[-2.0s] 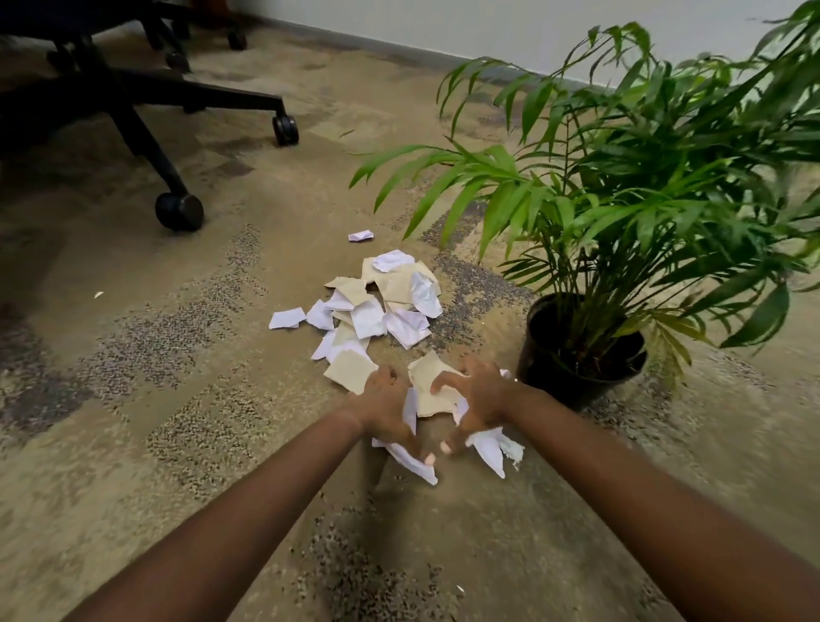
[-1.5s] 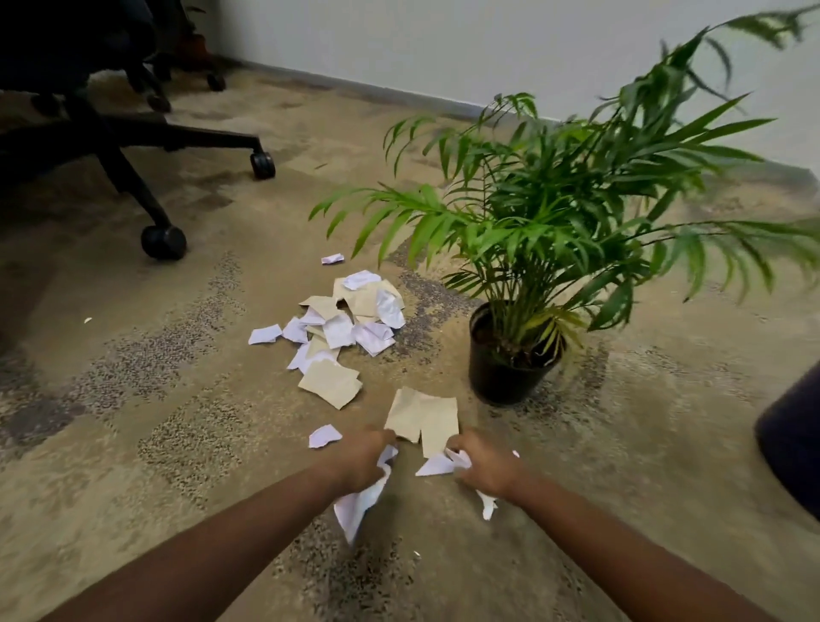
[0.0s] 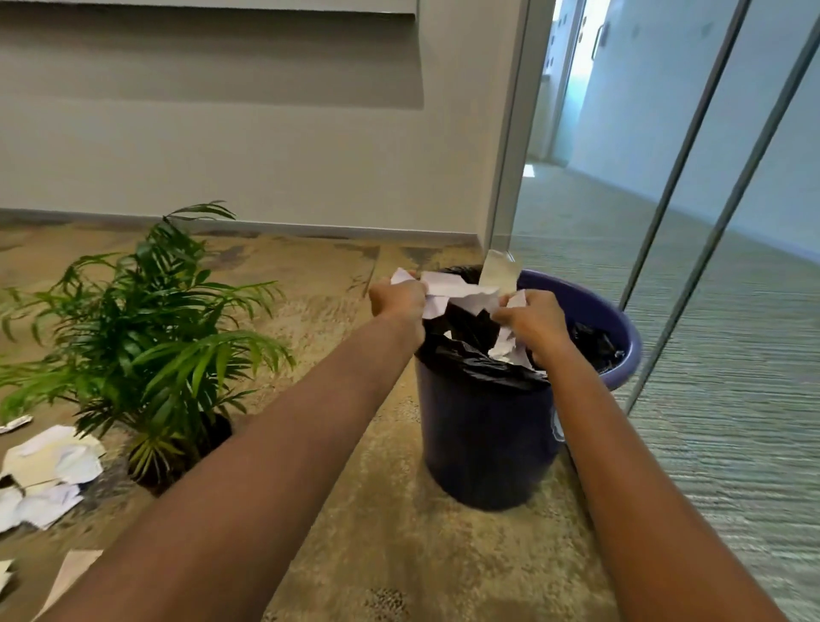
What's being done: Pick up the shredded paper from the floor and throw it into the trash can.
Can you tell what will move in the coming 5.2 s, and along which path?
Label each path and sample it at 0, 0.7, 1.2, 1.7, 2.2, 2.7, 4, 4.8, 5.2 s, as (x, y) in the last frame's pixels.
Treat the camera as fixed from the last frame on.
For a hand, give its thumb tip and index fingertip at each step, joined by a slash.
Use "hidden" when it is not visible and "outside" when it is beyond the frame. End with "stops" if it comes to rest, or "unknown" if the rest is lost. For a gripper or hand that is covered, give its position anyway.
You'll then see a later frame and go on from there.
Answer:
bunch of beige and white paper scraps: (36, 503) (36, 503) (36, 503) (36, 503) (36, 503) (8, 542) (53, 583) (359, 398) (471, 294)
left hand: (424, 291)/(405, 281) (407, 283)/(416, 270) (118, 499)/(153, 486) outside outside outside (6, 594)/(22, 571) (331, 411)/(336, 391) (432, 287)/(424, 265)
right hand: (492, 315)/(489, 306) (461, 269)/(442, 262) (221, 458)/(193, 474) (61, 588)/(102, 558) (70, 590)/(104, 539) (36, 507)/(42, 484) (55, 594)/(67, 555) (366, 386)/(368, 351) (500, 297)/(511, 271)

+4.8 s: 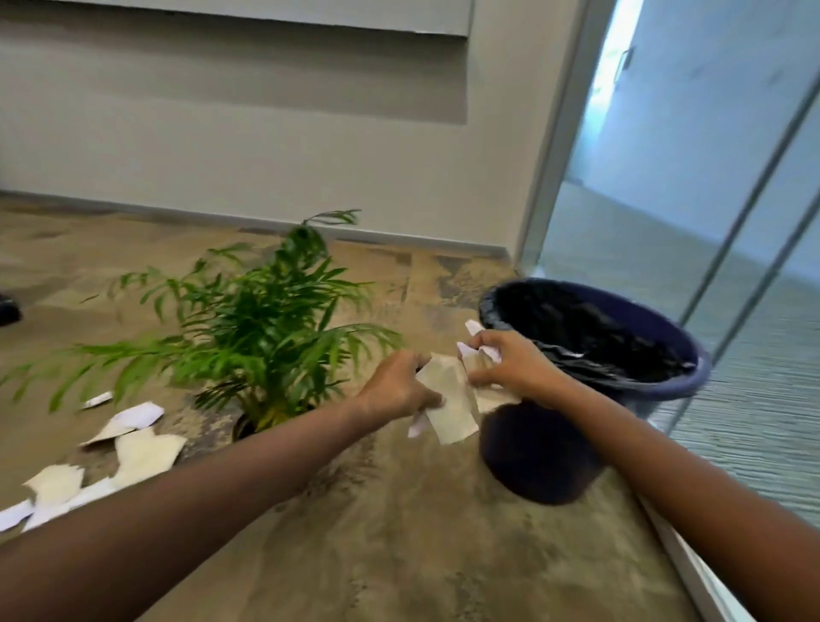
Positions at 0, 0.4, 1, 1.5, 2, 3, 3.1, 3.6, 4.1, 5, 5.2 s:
bunch of beige and white paper scraps: (455, 391) (556, 305) (574, 361) hidden hidden hidden hidden hidden hidden hidden hidden
small crumpled white paper scrap: hidden hidden hidden (398, 497) (398, 497) (410, 418) (428, 372) hidden hidden hidden hidden
left hand: (441, 400)/(440, 384) (526, 297)/(515, 277) (536, 326)/(534, 291) (387, 360)/(406, 342) (338, 479)/(343, 478) (391, 487)/(377, 444) (408, 461)/(392, 418) (438, 424)/(430, 378) (263, 504)/(284, 487) (12, 557)/(37, 542) (46, 496)/(58, 480)
right hand: (466, 380)/(461, 351) (581, 309)/(589, 287) (594, 338)/(579, 319) (451, 340)/(452, 352) (401, 471)/(403, 461) (420, 409)/(412, 411) (440, 360)/(433, 356) (541, 331)/(550, 314) (350, 455)/(352, 452) (131, 518)/(159, 498) (132, 484)/(137, 488)

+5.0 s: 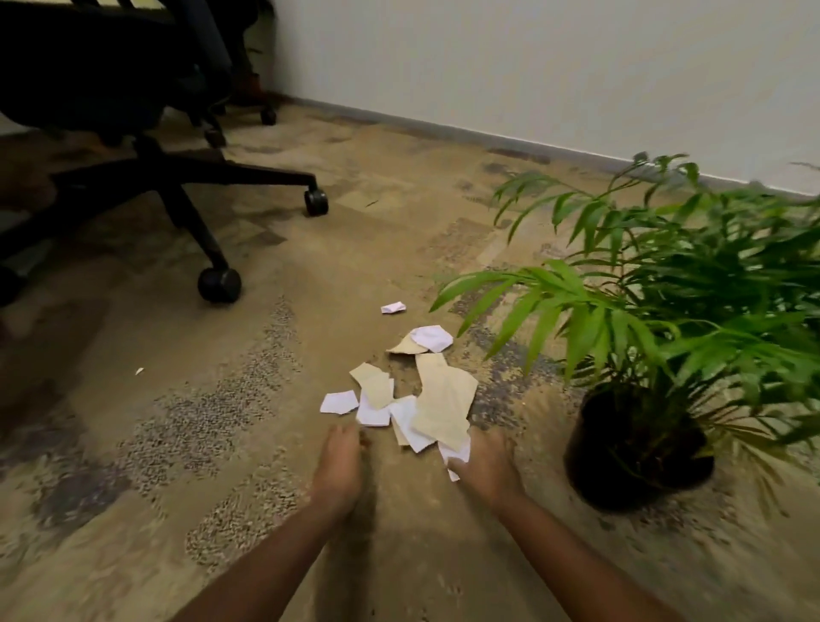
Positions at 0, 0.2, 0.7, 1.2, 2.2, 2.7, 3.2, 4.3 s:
bunch of large beige and white paper scraps: (429, 401) (429, 401) (429, 401) (429, 401) (450, 443) (469, 482) (483, 510) (807, 615)
rectangular white paper scrap: (454, 454) (454, 454) (454, 454) (454, 454) (454, 454) (454, 454) (454, 454) outside
left hand: (355, 442)/(369, 434) (382, 397)/(390, 384) (376, 388)/(343, 363) (377, 389)/(344, 362) (434, 447)/(408, 390) (451, 478)/(452, 432) (464, 484)/(428, 424) (709, 582)/(683, 546)
right hand: (446, 451)/(464, 437) (450, 415)/(448, 419) (403, 337)/(404, 331) (379, 322)/(378, 301) (423, 427)/(435, 390) (484, 482)/(477, 459) (500, 506)/(525, 464) outside

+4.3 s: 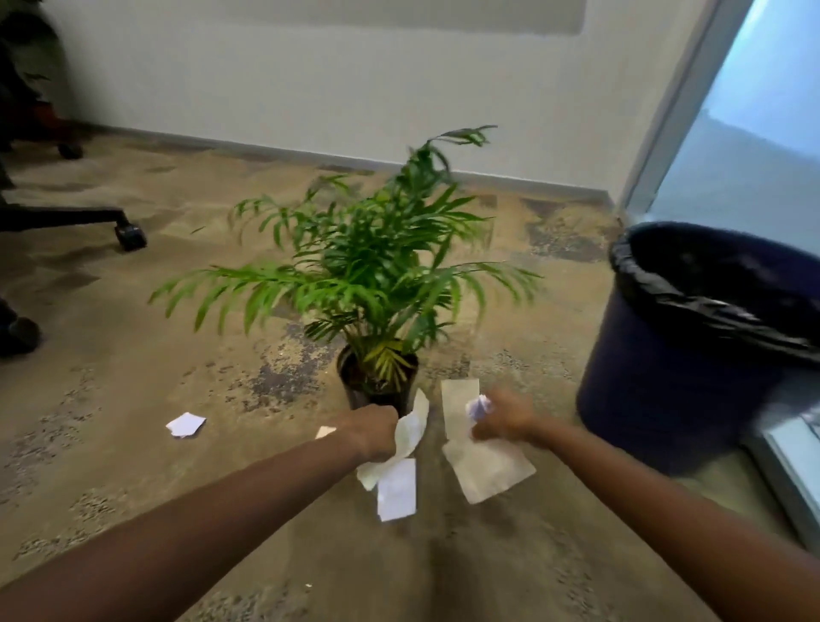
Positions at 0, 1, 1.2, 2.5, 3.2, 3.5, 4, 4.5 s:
bunch of large beige and white paper scraps: (455, 442) (754, 261) (755, 289) hidden hidden hidden hidden hidden
rectangular white paper scrap: (397, 490) (508, 480) (508, 480) (430, 482) (332, 469) (323, 470) (324, 469) (361, 447)
beige paper scrap: (325, 432) hidden hidden (347, 447) (252, 433) (193, 434) (203, 430) (320, 440)
left hand: (385, 440)/(384, 427) (707, 249)/(677, 233) (722, 280)/(701, 259) (346, 447)/(336, 410) (257, 427)/(233, 430) (203, 427)/(181, 421) (210, 433)/(194, 406) (329, 441)/(336, 431)
right hand: (465, 429)/(467, 413) (796, 259)/(812, 266) (816, 265)/outside (411, 483)/(440, 441) (326, 458)/(327, 437) (316, 454)/(316, 434) (316, 462)/(315, 445) (368, 433)/(370, 435)

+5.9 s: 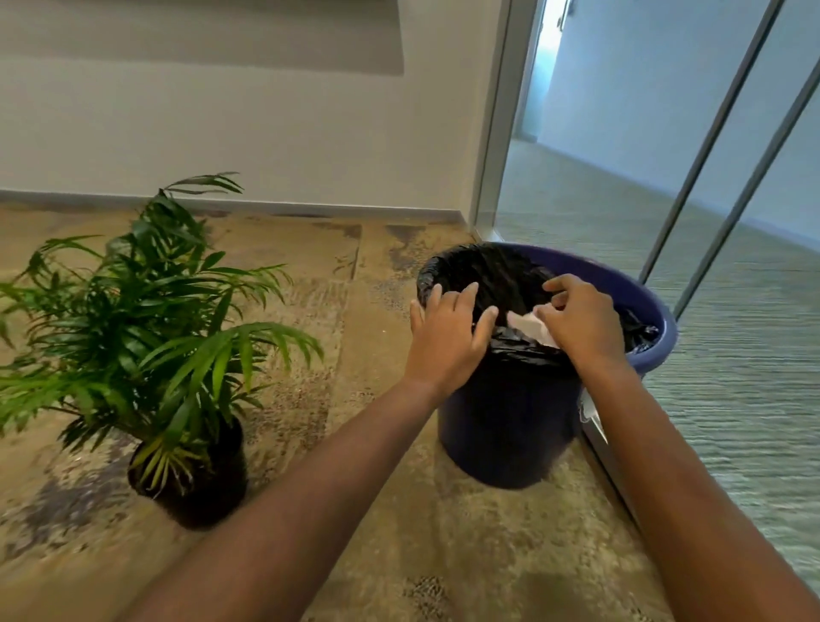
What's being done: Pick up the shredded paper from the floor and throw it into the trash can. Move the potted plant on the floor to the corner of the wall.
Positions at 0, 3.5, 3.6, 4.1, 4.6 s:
potted palm plant: (154, 359) outside outside outside outside
left hand: (488, 308)/(473, 279) outside outside outside outside
right hand: (540, 303)/(545, 284) outside outside outside outside

